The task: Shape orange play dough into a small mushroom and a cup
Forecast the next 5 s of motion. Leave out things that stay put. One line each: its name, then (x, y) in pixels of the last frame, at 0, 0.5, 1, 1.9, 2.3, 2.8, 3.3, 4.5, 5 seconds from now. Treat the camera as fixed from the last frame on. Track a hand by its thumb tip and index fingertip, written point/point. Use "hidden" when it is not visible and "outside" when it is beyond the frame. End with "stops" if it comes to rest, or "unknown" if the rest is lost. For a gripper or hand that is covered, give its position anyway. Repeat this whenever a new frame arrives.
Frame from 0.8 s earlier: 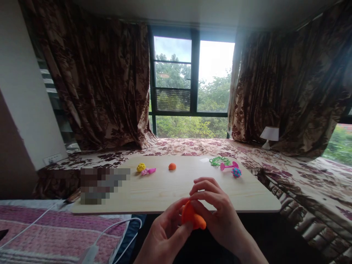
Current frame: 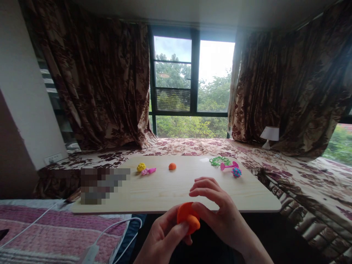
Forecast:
left hand: (189, 219)/(196, 208) (190, 220)/(197, 207) (193, 220)/(199, 208) (197, 224)/(203, 219) (193, 218)/(198, 209) (194, 220)/(199, 208) (193, 220)/(202, 215) (190, 216)/(194, 204) (199, 227)/(199, 208)
right hand: (195, 205)/(191, 201) (198, 201)/(190, 202) (194, 204)/(187, 207) (192, 206)/(185, 208) (193, 208)/(186, 202) (192, 203)/(186, 209) (195, 203)/(189, 209) stops

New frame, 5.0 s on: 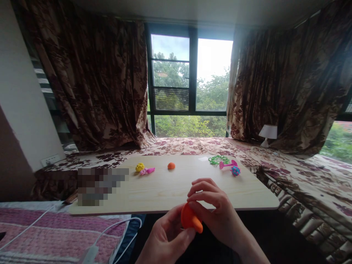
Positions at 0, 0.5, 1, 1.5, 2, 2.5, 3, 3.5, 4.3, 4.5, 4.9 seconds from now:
orange play dough mushroom: (190, 219) (189, 219) (184, 210) (187, 202) (196, 187) (187, 193) (188, 195) (184, 194) (167, 210) (168, 216) (170, 215)
left hand: (198, 226)/(198, 207) (196, 223)/(197, 203) (185, 214)/(192, 203) (180, 206)/(188, 205) (177, 213)/(178, 189) (184, 209)/(184, 185) (185, 208)/(186, 184) (162, 197)/(169, 181) (165, 198)/(170, 192) (168, 198)/(178, 195) (168, 197)/(181, 193)
right hand: (192, 203)/(187, 207) (192, 204)/(186, 209) (195, 207)/(189, 203) (193, 203)/(188, 203) (201, 186)/(195, 182) (190, 193)/(179, 189) (191, 194)/(181, 195) (187, 194)/(180, 194) (175, 208)/(168, 195) (177, 215)/(166, 216) (177, 219)/(170, 225)

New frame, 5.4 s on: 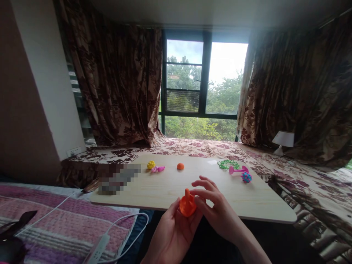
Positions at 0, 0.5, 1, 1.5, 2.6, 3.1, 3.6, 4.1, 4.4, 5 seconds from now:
orange play dough mushroom: (188, 205) (184, 207) (186, 212) (190, 226) (189, 215) (194, 181) stops
left hand: (183, 199)/(190, 191) (184, 201)/(188, 191) (188, 202)/(197, 202) (190, 205)/(209, 222) (189, 204)/(193, 197) (173, 197)/(174, 191) (177, 185)/(179, 181) (186, 185)/(190, 179) (187, 184)/(192, 180) (190, 186)/(194, 183)
right hand: (196, 199)/(188, 198) (189, 209)/(185, 211) (190, 204)/(188, 202) (188, 218)/(185, 218) (189, 208)/(183, 204) (197, 177)/(193, 175) (206, 176)/(201, 172) (198, 185)/(195, 182) (196, 184)/(194, 183) (195, 186)/(194, 185)

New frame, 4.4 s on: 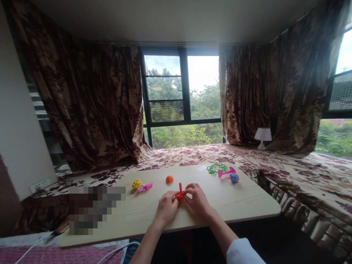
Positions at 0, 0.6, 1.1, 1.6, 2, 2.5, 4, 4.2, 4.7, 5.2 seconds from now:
orange play dough mushroom: (180, 194) (182, 195) (182, 194) (183, 195) (183, 194) (184, 190) (183, 186) (183, 185) (179, 185) (186, 187)
left hand: (176, 199)/(181, 193) (179, 200)/(183, 197) (180, 200)/(183, 196) (179, 200)/(184, 198) (179, 200)/(183, 195) (183, 194)/(186, 187) (184, 194)/(184, 189) (184, 194)/(184, 190) (182, 194)/(180, 190) (177, 191)/(178, 186)
right hand: (185, 197)/(183, 196) (184, 199)/(183, 198) (185, 200)/(184, 197) (185, 199)/(185, 199) (190, 198)/(186, 198) (191, 188)/(187, 187) (192, 187)/(187, 182) (193, 185)/(190, 179) (191, 188)/(187, 184) (187, 191)/(183, 194)

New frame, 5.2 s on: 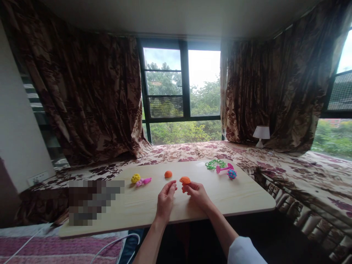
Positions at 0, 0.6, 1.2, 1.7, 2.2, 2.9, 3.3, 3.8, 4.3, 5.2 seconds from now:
orange play dough mushroom: (185, 182) (183, 186) (185, 185) (186, 184) (185, 183) (181, 189) stops
left hand: (176, 185)/(177, 181) (177, 182)/(180, 176) (181, 183)/(188, 176) (182, 184)/(186, 173) (182, 191)/(183, 176) (182, 190)/(184, 184) stops
right hand: (186, 186)/(182, 188) (185, 187)/(181, 191) (186, 185)/(185, 193) (187, 183)/(188, 193) (187, 183)/(185, 190) (186, 185)/(182, 186) stops

